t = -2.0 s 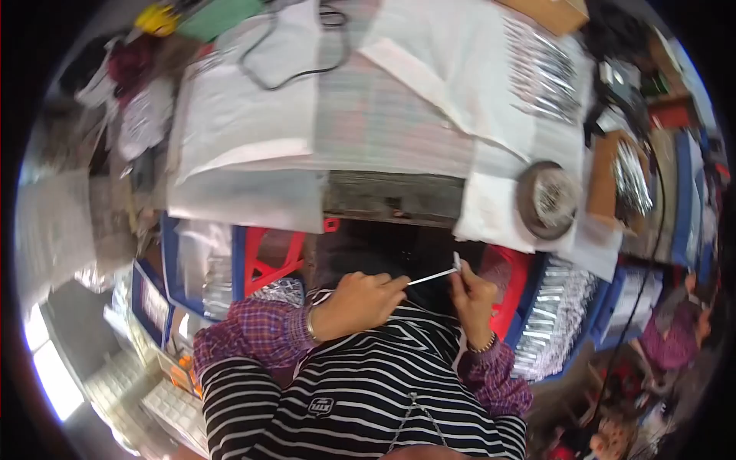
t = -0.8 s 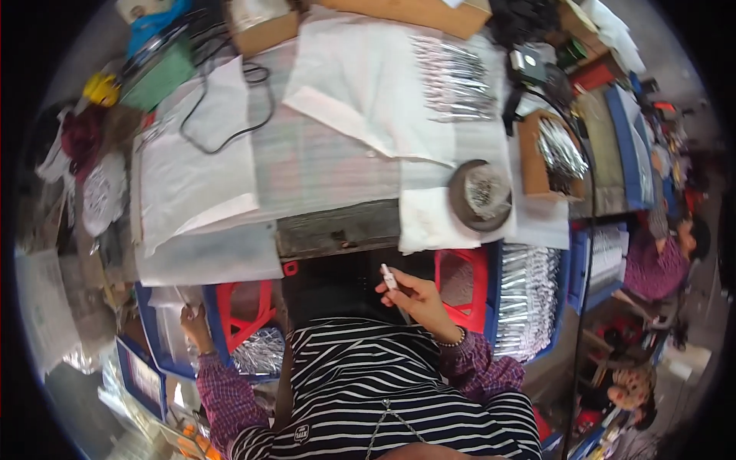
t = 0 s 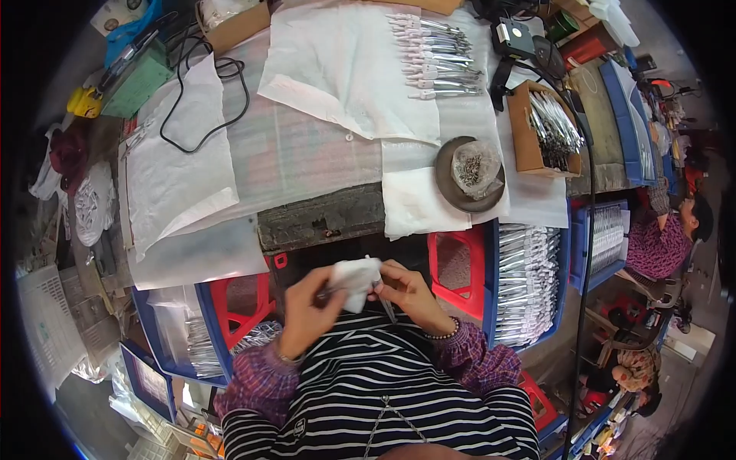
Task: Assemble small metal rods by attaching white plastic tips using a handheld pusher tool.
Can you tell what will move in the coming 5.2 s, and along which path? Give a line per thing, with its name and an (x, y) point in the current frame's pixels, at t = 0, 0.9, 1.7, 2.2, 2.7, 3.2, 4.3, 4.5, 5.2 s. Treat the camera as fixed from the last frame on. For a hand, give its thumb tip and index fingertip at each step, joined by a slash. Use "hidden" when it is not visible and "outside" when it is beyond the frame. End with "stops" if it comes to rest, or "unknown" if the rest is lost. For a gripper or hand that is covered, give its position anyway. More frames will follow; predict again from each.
red-handled screwdriver-like pusher tool: (333, 290) (372, 285) (182, 338) (244, 314) (332, 277) (321, 272) (321, 266) stops
metal rod with white plastic tip: (383, 294) (393, 304) (380, 293) (415, 284) (572, 344) (558, 346) (522, 343) stops
small white wiping cloth: (354, 279) (378, 273) (172, 320) hidden hidden hidden hidden hidden hidden
left hand: (345, 291)/(340, 269) (365, 289)/(363, 265) (184, 338)/(172, 327) (234, 304)/(239, 295) (324, 277)/(339, 266) (313, 275)/(324, 263) (313, 270)/(322, 258) stops
right hand: (375, 289)/(366, 269) (377, 278)/(360, 288) (374, 268)/(349, 285) (414, 273)/(394, 273) (582, 339)/(585, 335) (557, 347)/(563, 345) (531, 344)/(540, 337) stops

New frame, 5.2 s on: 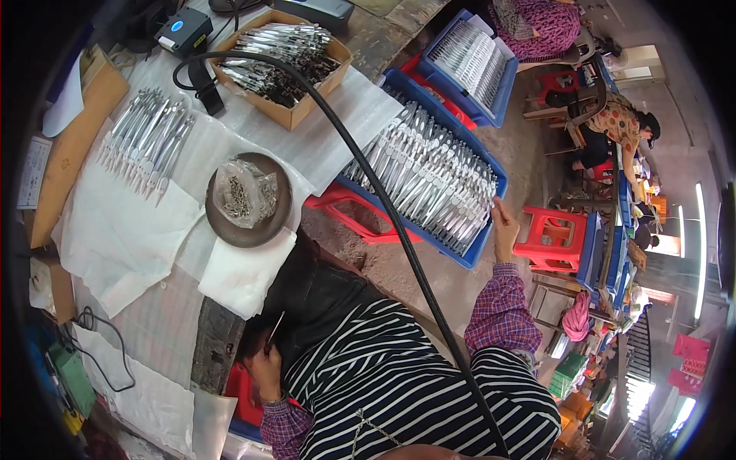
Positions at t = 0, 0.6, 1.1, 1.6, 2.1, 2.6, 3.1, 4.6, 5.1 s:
red-handled screwdriver-like pusher tool: (271, 336) (270, 336) (270, 333) (275, 336) (179, 287) (156, 200) (128, 292) (312, 315) (288, 314)
metal rod with white plastic tip: hidden hidden hidden hidden (166, 166) (166, 172) (163, 242) (317, 320) (322, 305)
left hand: (269, 344)/(266, 330) (268, 342)/(265, 328) (268, 339)/(265, 328) (274, 349)/(272, 336) (186, 302)/(186, 291) (157, 198)/(154, 193) (149, 306)/(146, 307) (311, 326)/(303, 317) (312, 325)/(309, 319)
right hand: (493, 210)/(497, 200) (493, 210)/(497, 200) (511, 212)/(511, 210) (387, 283)/(374, 281) (327, 321)/(327, 320) (334, 317)/(316, 314) (330, 309)/(319, 301) (321, 321)/(314, 320) (326, 307)/(319, 305)

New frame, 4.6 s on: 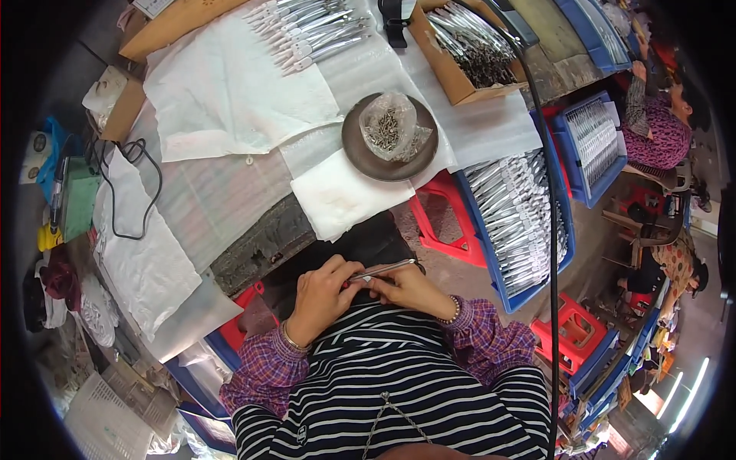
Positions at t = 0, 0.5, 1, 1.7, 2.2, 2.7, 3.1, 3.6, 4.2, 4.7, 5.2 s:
red-handled screwdriver-like pusher tool: (368, 274) (346, 260) (337, 262) (336, 264) (341, 265) (355, 272) (371, 295) (358, 289) (371, 303) (342, 275) (352, 287)
metal rod with white plastic tip: (374, 279) (383, 270) (389, 269) (388, 268) (388, 268) (386, 259) (392, 255) (399, 253) (414, 247) (408, 251) (405, 255)
left hand: (360, 282)/(359, 271) (363, 282)/(363, 275) (355, 282)/(357, 280) (355, 288)/(356, 282) (358, 285)/(360, 279) (367, 290)/(372, 284) (372, 299)/(382, 294) (345, 302)/(351, 285) (360, 312)/(367, 299) (333, 289)/(335, 274) (343, 298)/(347, 285)
right hand: (369, 284)/(362, 279) (381, 274)/(374, 268) (386, 274)/(378, 265) (386, 274)/(378, 269) (386, 274)/(377, 267) (381, 266)/(373, 251) (386, 259)/(378, 244) (394, 257)/(389, 243) (410, 249)/(405, 236) (404, 254)/(399, 244) (401, 258)/(395, 248)

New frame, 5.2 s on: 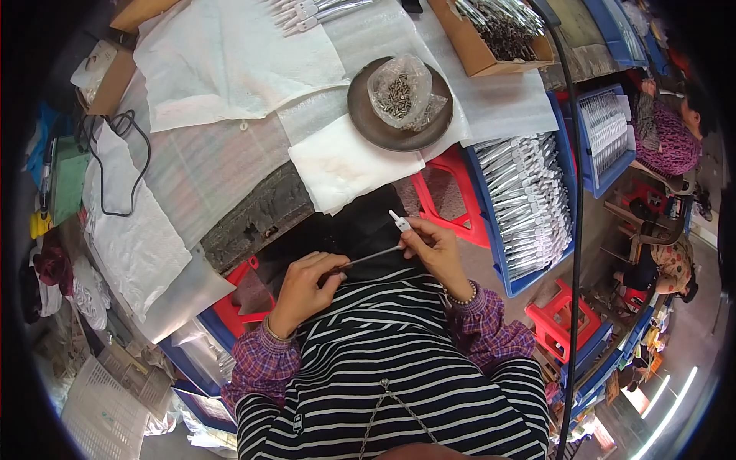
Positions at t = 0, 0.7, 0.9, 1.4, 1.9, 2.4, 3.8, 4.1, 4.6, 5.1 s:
red-handled screwdriver-like pusher tool: (351, 263) (347, 255) (346, 256) (337, 251) (338, 248) (345, 263) (334, 250) (329, 250) stops
metal rod with white plastic tip: (408, 231) (406, 233) (405, 234) (404, 235) (399, 239) (395, 240) stops
right hand: (404, 234)/(397, 223) (402, 236)/(396, 224) (401, 237)/(395, 225) (398, 239)/(392, 227) (394, 242)/(388, 231) (391, 244)/(385, 232) (389, 249)/(383, 236) stops

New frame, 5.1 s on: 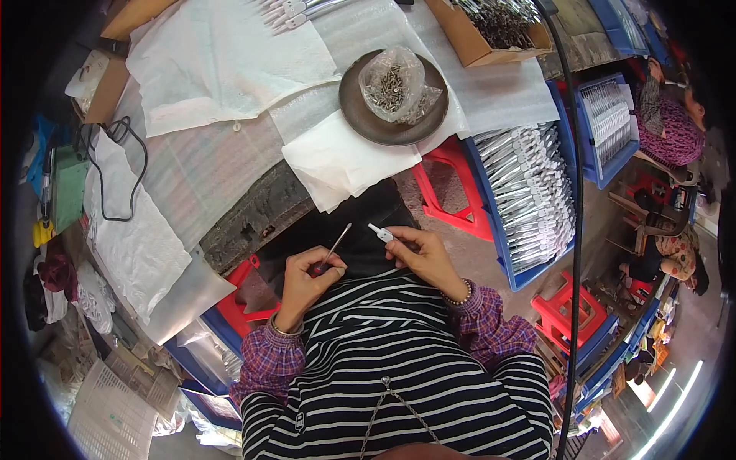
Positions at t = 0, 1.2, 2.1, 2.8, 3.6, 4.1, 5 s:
red-handled screwdriver-like pusher tool: (330, 253) (341, 267) (343, 272) (347, 272) (347, 271) (351, 282) (344, 274)
left hand: (340, 271)/(340, 266) (336, 287)/(338, 265) (338, 296)/(335, 270) (341, 295)/(339, 271) (341, 293)/(341, 270) (336, 285)/(354, 280) (338, 290)/(340, 274)
right hand: (388, 244)/(381, 233) (388, 242)/(384, 232) (393, 241)/(389, 227) (394, 240)/(388, 226) (396, 238)/(394, 225) (398, 239)/(395, 225) (387, 241)/(384, 231)

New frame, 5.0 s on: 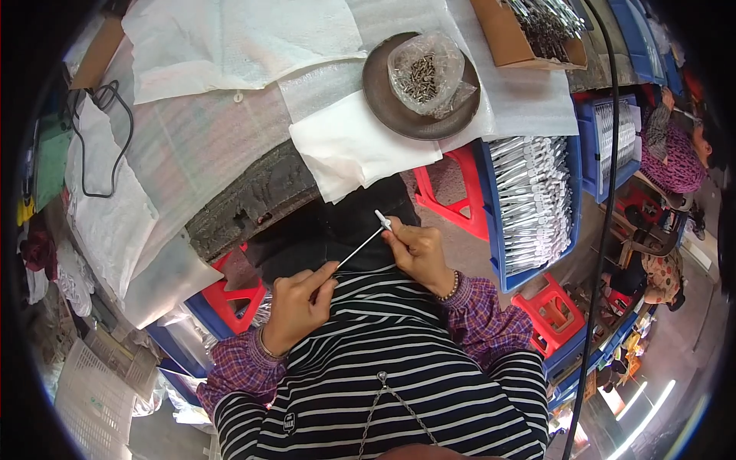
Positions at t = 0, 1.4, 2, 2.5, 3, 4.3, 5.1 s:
red-handled screwdriver-like pusher tool: (339, 266) (342, 266) (334, 273) (337, 266) (337, 265) (199, 311) (241, 293)
metal rod with white plastic tip: (391, 230) (395, 227) (391, 229) (389, 227) (387, 225) hidden (348, 244)
left hand: (331, 282)/(335, 265) (334, 284)/(338, 265) (325, 268)/(342, 270) (336, 272)/(341, 273) (336, 276)/(335, 264) (212, 310)/(191, 304) (258, 284)/(241, 275)

